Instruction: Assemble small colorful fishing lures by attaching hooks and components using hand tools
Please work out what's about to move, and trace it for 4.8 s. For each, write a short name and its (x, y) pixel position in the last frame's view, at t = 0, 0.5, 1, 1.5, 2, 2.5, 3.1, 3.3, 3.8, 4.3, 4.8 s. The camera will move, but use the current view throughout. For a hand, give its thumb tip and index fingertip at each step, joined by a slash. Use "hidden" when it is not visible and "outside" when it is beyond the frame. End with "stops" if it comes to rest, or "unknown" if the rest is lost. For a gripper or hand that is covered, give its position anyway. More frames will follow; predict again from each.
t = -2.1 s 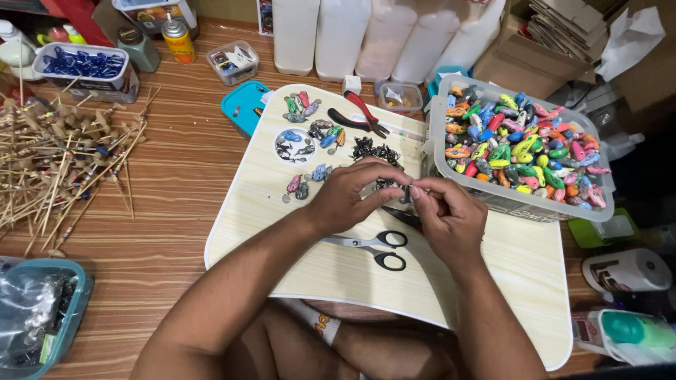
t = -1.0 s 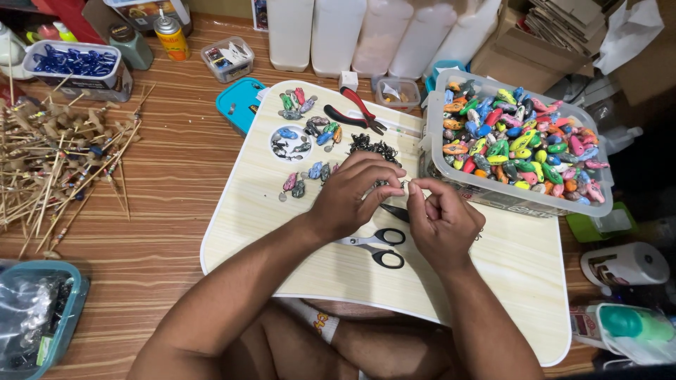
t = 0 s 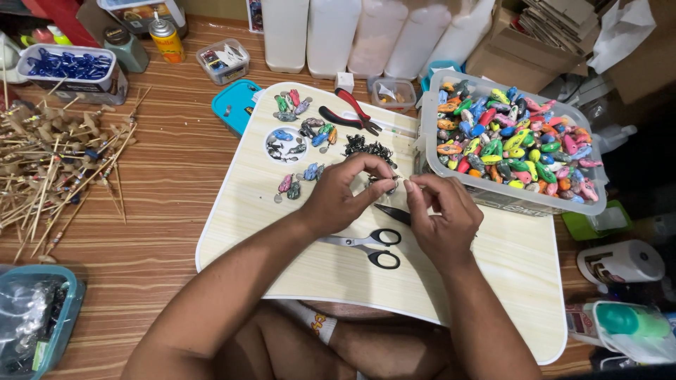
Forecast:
dark gray frog fishing lure: (389, 187) (382, 182) (374, 168) (382, 185) (386, 194) (391, 190) (393, 199) (390, 196) (389, 191) (396, 185) (395, 185)
left hand: (389, 185)/(389, 177) (377, 172)/(368, 169) (371, 160)/(354, 154) (380, 177)/(362, 168) (382, 188)/(392, 180) (383, 185)/(391, 179) (388, 194)/(396, 186) (386, 191)/(392, 185) (382, 184)/(384, 185) (387, 193)/(398, 174) (387, 195)/(398, 175)
right hand: (410, 179)/(412, 176) (414, 177)/(411, 172) (403, 207)/(407, 207) (394, 191)/(393, 185) (400, 197)/(402, 191) (400, 204)/(405, 193) (409, 194)/(402, 193) (402, 200)/(400, 189) (400, 200)/(402, 185) (412, 193)/(415, 179) (406, 198)/(414, 182)

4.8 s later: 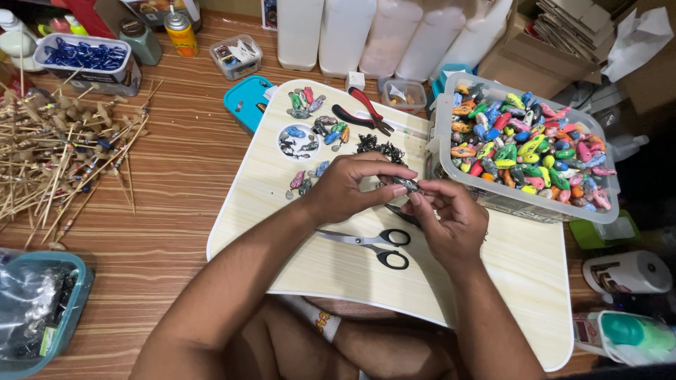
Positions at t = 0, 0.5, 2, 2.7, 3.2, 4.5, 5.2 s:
dark gray frog fishing lure: (407, 184) (407, 185) (392, 173) (387, 177) (389, 193) (390, 196) (373, 155)
red-handled needle-nose pliers: (411, 218) (411, 218) (419, 222) (442, 200) (426, 210) (425, 208) (407, 204)
left hand: (399, 193)/(411, 173) (400, 192)/(413, 173) (398, 192)/(396, 154) (393, 190)/(401, 166) (393, 205)/(397, 187) (395, 205)/(395, 189) (369, 168)/(379, 144)
right hand: (416, 197)/(425, 182) (413, 199)/(423, 182) (438, 248)/(436, 222) (452, 223)/(454, 215) (434, 225)/(429, 207) (430, 211)/(442, 211) (416, 222)/(422, 203)

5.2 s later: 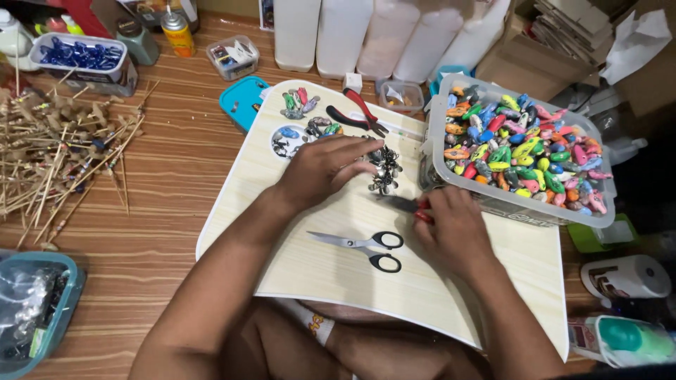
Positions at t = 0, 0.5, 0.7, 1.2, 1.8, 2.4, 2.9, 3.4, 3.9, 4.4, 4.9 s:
dark gray frog fishing lure: (375, 157) (402, 175) (406, 181) (410, 197) (408, 197) (410, 197) (404, 197) (410, 199) stops
red-handled needle-nose pliers: (410, 206) (395, 212) (402, 218) stops
left hand: (371, 170)/(381, 145) (396, 180)/(408, 161) (398, 191)/(410, 172) (404, 202)/(415, 188) (404, 205)/(413, 188) (406, 208)/(415, 187) (403, 202)/(414, 189) (399, 200)/(410, 189) (401, 200)/(411, 188) stops
right hand: (419, 224)/(425, 204) (400, 228)/(402, 207) (405, 208)/(413, 179) (421, 207)/(425, 190) (419, 209)/(423, 195) (419, 207)/(424, 193) (410, 210)/(414, 194) (414, 209)/(421, 198) (411, 209)/(418, 196) (412, 209)/(418, 199) (410, 209)/(418, 190)

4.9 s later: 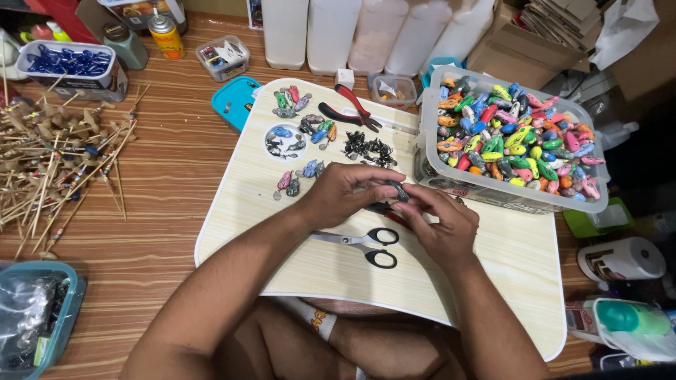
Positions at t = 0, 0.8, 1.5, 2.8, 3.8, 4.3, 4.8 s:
dark gray frog fishing lure: (398, 191) (390, 171) (381, 178) (395, 207) (391, 199) (392, 202) (374, 183)
red-handled needle-nose pliers: (388, 212) (384, 208) (436, 200) (424, 221) (435, 212) (436, 215) (423, 201)
left hand: (387, 194)/(399, 178) (387, 193)/(390, 155) (388, 198)/(393, 165) (392, 229)/(403, 207) (389, 219)/(403, 200) (388, 221)/(405, 176) (375, 195)/(391, 168)
right hand: (399, 203)/(406, 185) (402, 233)/(398, 206) (438, 218)/(432, 205) (425, 228)/(417, 223) (441, 222)/(439, 206) (441, 228)/(443, 218) (434, 219)/(435, 206)

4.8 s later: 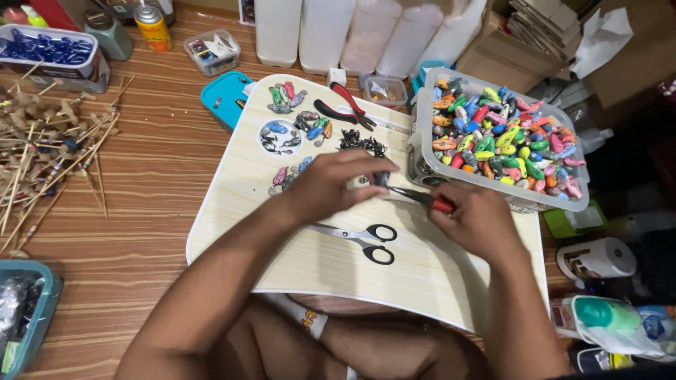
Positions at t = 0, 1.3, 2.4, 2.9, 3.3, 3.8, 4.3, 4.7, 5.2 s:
dark gray frog fishing lure: (381, 179) (395, 191) (402, 196) (404, 196) (406, 193) (403, 193) (402, 190) stops
red-handled needle-nose pliers: (427, 199) (397, 211) stops
left hand: (381, 192)/(398, 165) (395, 203)/(406, 181) (399, 203)/(411, 187) (400, 203)/(411, 188) (400, 199)/(407, 181) (398, 199)/(402, 183) (398, 198)/(404, 181) (397, 197)/(404, 179) (393, 189)/(402, 173)
right hand: (434, 218)/(434, 205) (404, 201)/(407, 189) (414, 206)/(420, 191) (409, 207)/(418, 193) (411, 205)/(421, 189) (407, 206)/(415, 195) (399, 210)/(413, 183) stops

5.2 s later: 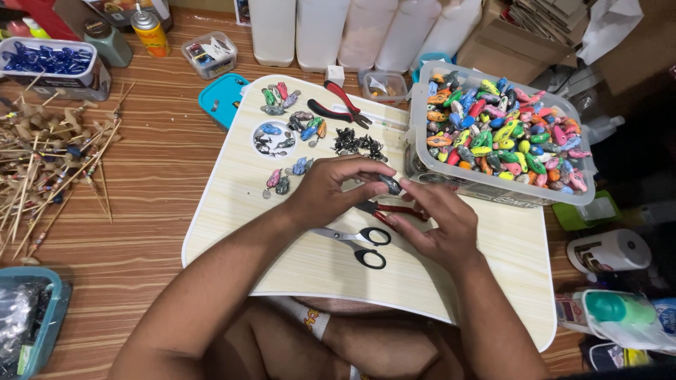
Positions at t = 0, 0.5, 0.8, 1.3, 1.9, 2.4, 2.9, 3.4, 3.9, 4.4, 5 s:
dark gray frog fishing lure: (390, 185) (382, 170) (377, 177) (377, 182) (380, 188) (387, 196) (387, 199) (381, 197) (373, 175) (392, 180) (396, 193)
red-handled needle-nose pliers: (377, 209) (377, 209) (408, 208) (422, 208) (422, 209) (427, 215) (428, 216) (423, 210) (382, 211) stops
left hand: (382, 188)/(391, 172) (374, 173)/(383, 154) (383, 196)/(385, 161) (380, 202)/(386, 166) (382, 208)/(392, 174) (382, 216)/(397, 173) (383, 218)/(397, 170) (382, 212)/(398, 185) (374, 195)/(384, 159) (380, 187)/(391, 162) (390, 203)/(397, 184)
right hand: (390, 212)/(401, 180) (402, 239)/(399, 209) (423, 232)/(427, 219) (430, 223)/(416, 205) (432, 223)/(416, 204) (434, 226)/(425, 216) (428, 229)/(439, 228) (426, 222)/(426, 211) (396, 227)/(399, 206) (400, 205)/(404, 181) (407, 206)/(413, 192)

